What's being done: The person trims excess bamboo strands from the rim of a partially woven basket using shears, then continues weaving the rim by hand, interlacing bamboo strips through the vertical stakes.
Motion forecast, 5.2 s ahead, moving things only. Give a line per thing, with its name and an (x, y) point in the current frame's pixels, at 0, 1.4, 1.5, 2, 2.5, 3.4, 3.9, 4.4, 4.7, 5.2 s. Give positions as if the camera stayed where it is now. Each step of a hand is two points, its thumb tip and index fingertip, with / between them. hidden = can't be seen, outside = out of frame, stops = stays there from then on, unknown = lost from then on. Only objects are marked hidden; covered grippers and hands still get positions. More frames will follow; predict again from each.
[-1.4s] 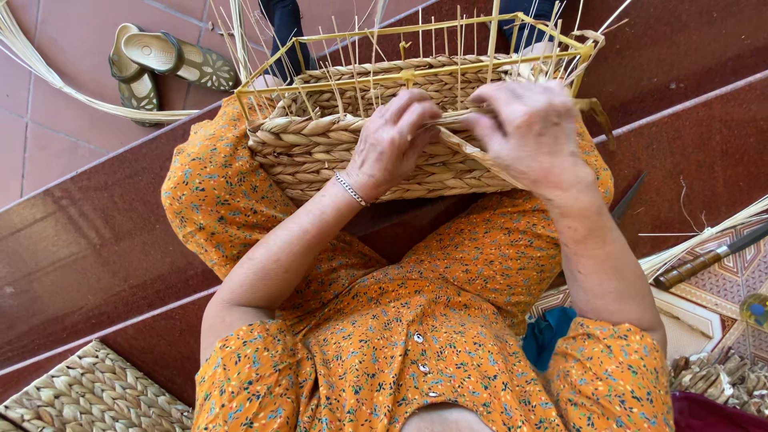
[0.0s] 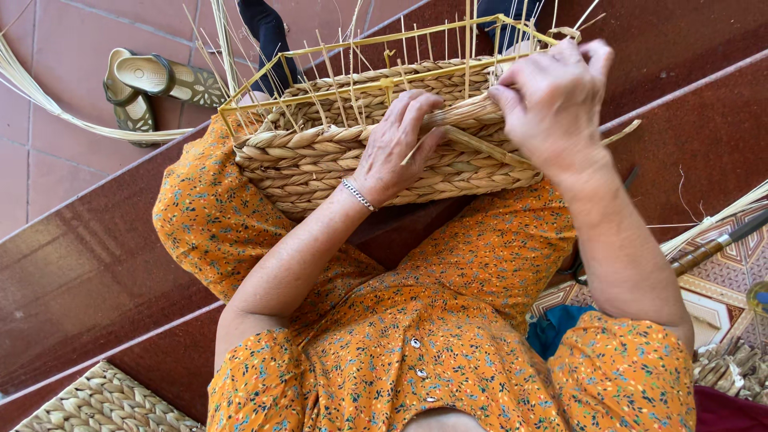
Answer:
partially woven rectangular basket: (390, 126) (387, 131) (386, 131) (388, 136) (379, 140) (369, 161) (376, 163) (418, 150) (402, 136) (401, 135)
long dried tan weaving strand: hidden hidden hidden hidden hidden hidden (682, 387) (597, 188) (614, 126) (631, 148)
left hand: (441, 128)/(439, 108) (444, 138)/(466, 108) (453, 155)/(463, 125) (456, 140)/(457, 125) (456, 103)/(445, 88) (373, 128)/(378, 127) (388, 129)/(389, 130) (456, 145)/(458, 145) (461, 154)/(460, 152) (466, 110)/(462, 76)
right hand: (482, 86)/(501, 81) (500, 117)/(518, 112) (496, 114)/(509, 114) (468, 125)/(495, 116) (504, 139)/(513, 141) (672, 408)/(676, 402) (673, 377)/(676, 377) (533, 163)/(544, 153) (474, 135)/(491, 131) (505, 156)/(527, 132)

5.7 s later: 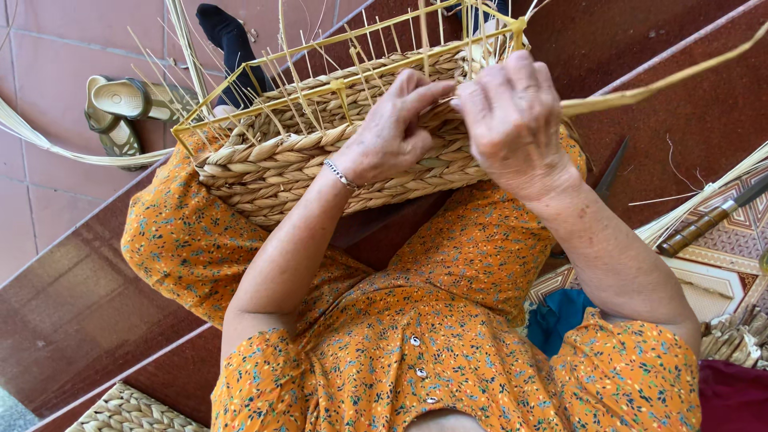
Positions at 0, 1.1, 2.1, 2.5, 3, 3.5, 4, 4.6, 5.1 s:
partially woven rectangular basket: (348, 126) (347, 124) (364, 148) (361, 140) (356, 131) (352, 154) (366, 149) (358, 153) (368, 132)
long dried tan weaving strand: (606, 102) (612, 171) (478, 219) (473, 189) (501, 204) (461, 214) (471, 228) (495, 229) hidden
long dried tan weaving strand: hidden hidden hidden hidden hidden hidden (700, 375) (733, 284) (656, 141)
left hand: (425, 128)/(444, 89) (437, 96)/(426, 92) (387, 125)/(390, 117) (411, 116)/(414, 112) (412, 113)/(415, 106) (375, 122)/(377, 113) (367, 120)/(368, 114) (387, 118)/(388, 111) (432, 124)/(430, 120)
right hand: (456, 96)/(473, 95) (455, 110)/(482, 112) (573, 237)/(578, 239) (471, 89)/(491, 95) (602, 15)/(583, 22) unknown

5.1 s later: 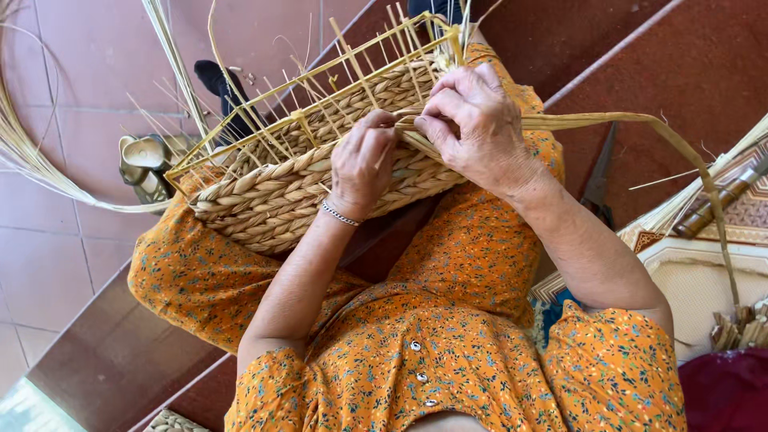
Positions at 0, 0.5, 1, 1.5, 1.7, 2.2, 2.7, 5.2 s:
partially woven rectangular basket: (330, 150) (320, 142) (325, 139) (324, 137) (323, 133) (326, 135) (325, 139) (340, 144)
long dried tan weaving strand: (624, 116) (604, 110) (607, 114) hidden hidden hidden hidden hidden
left hand: (397, 133)/(392, 130) (404, 96)/(394, 83) (418, 96)/(423, 86) (444, 119)/(423, 103) (429, 101)/(422, 81) (424, 86)/(408, 86) (425, 82)/(435, 66) (468, 46)/(463, 33)
right hand: (420, 120)/(433, 114) (429, 115)/(443, 100) (479, 152)/(492, 131) (458, 51)/(470, 30) (471, 70)/(484, 45) (453, 106)/(484, 100) (505, 147)/(519, 117) unknown

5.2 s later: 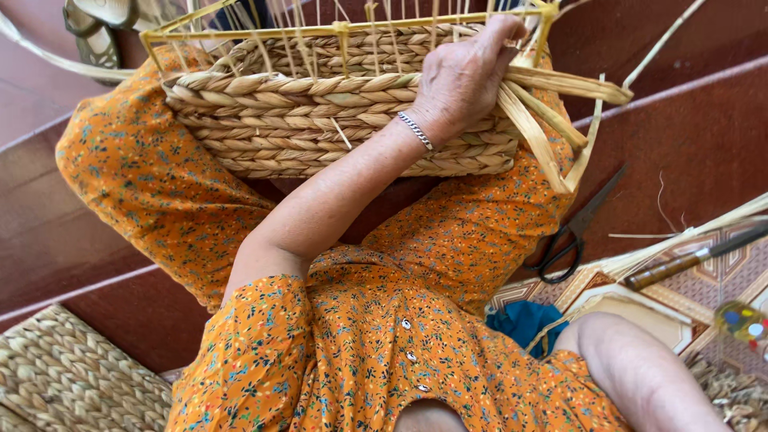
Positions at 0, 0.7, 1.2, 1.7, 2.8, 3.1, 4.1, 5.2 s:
partially woven rectangular basket: (348, 96) (363, 83) (339, 96) (338, 93) (344, 82) (348, 87) (338, 125) (336, 200)
left hand: (515, 50)/(517, 34) (517, 39)/(519, 25) (493, 68)/(500, 15) (500, 93)/(503, 78) (471, 114)/(496, 72) (416, 175)/(439, 164) (453, 89)/(428, 118) (210, 175)/(212, 167)

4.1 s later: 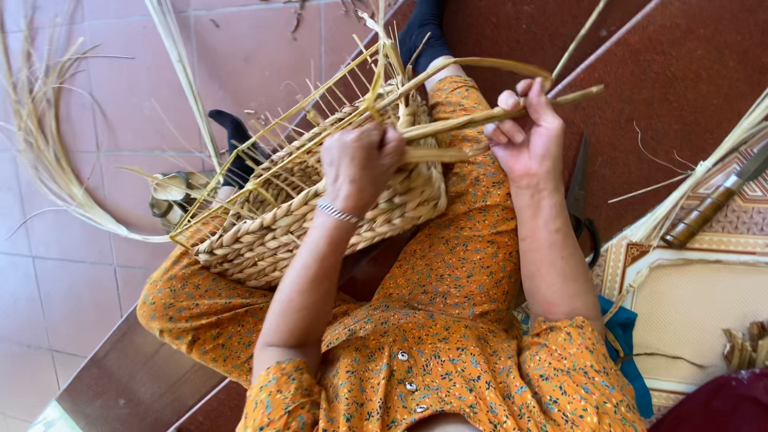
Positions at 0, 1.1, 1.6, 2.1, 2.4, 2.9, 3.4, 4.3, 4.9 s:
partially woven rectangular basket: (312, 186) (311, 237) (296, 242) (276, 262) (246, 295) (260, 283) (250, 285) (286, 251) (290, 265)
left hand: (390, 122)/(383, 153) (223, 254)/(226, 249) (225, 257)/(249, 259) (223, 273)/(209, 258) (233, 285)/(215, 261) (248, 298)/(236, 276) (228, 320)/(214, 314) (242, 289)/(224, 295) (261, 279)/(252, 269)
right hand: (541, 78)/(521, 86) (429, 321)/(426, 310) (235, 321)/(223, 316) (305, 287)/(324, 275) (260, 326)/(261, 327) (269, 304)/(289, 292) (234, 314)/(244, 285) (290, 272)/(315, 261) (296, 363)/(301, 336)

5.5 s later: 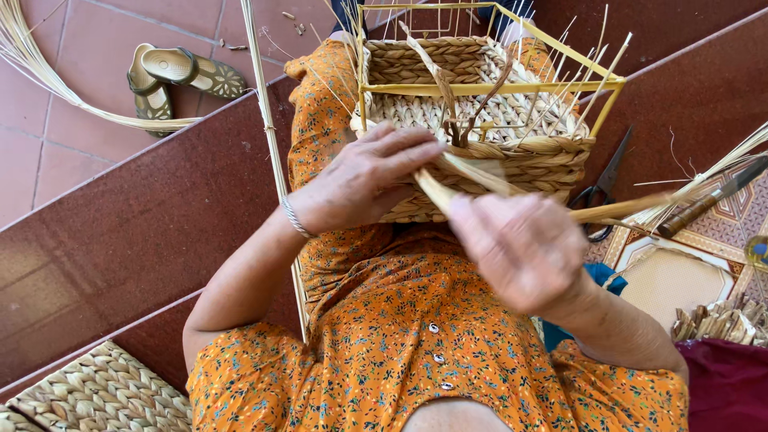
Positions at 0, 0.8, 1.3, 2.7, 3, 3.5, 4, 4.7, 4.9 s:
left hand: (412, 187)/(437, 149) (420, 150)/(415, 144) (425, 139)/(428, 113) (450, 183)/(476, 121) (450, 158)/(471, 107) (430, 188)/(451, 156) (465, 126)/(444, 120) (435, 173)/(444, 159) (435, 189)/(437, 176)
right hand: (479, 208)/(478, 188) (457, 152)/(481, 141) (470, 189)/(472, 172) (523, 157)/(513, 171) (544, 136)/(523, 149) (462, 143)/(495, 141) (473, 179)/(515, 158) (564, 178)/(562, 164) (507, 172)/(511, 169)

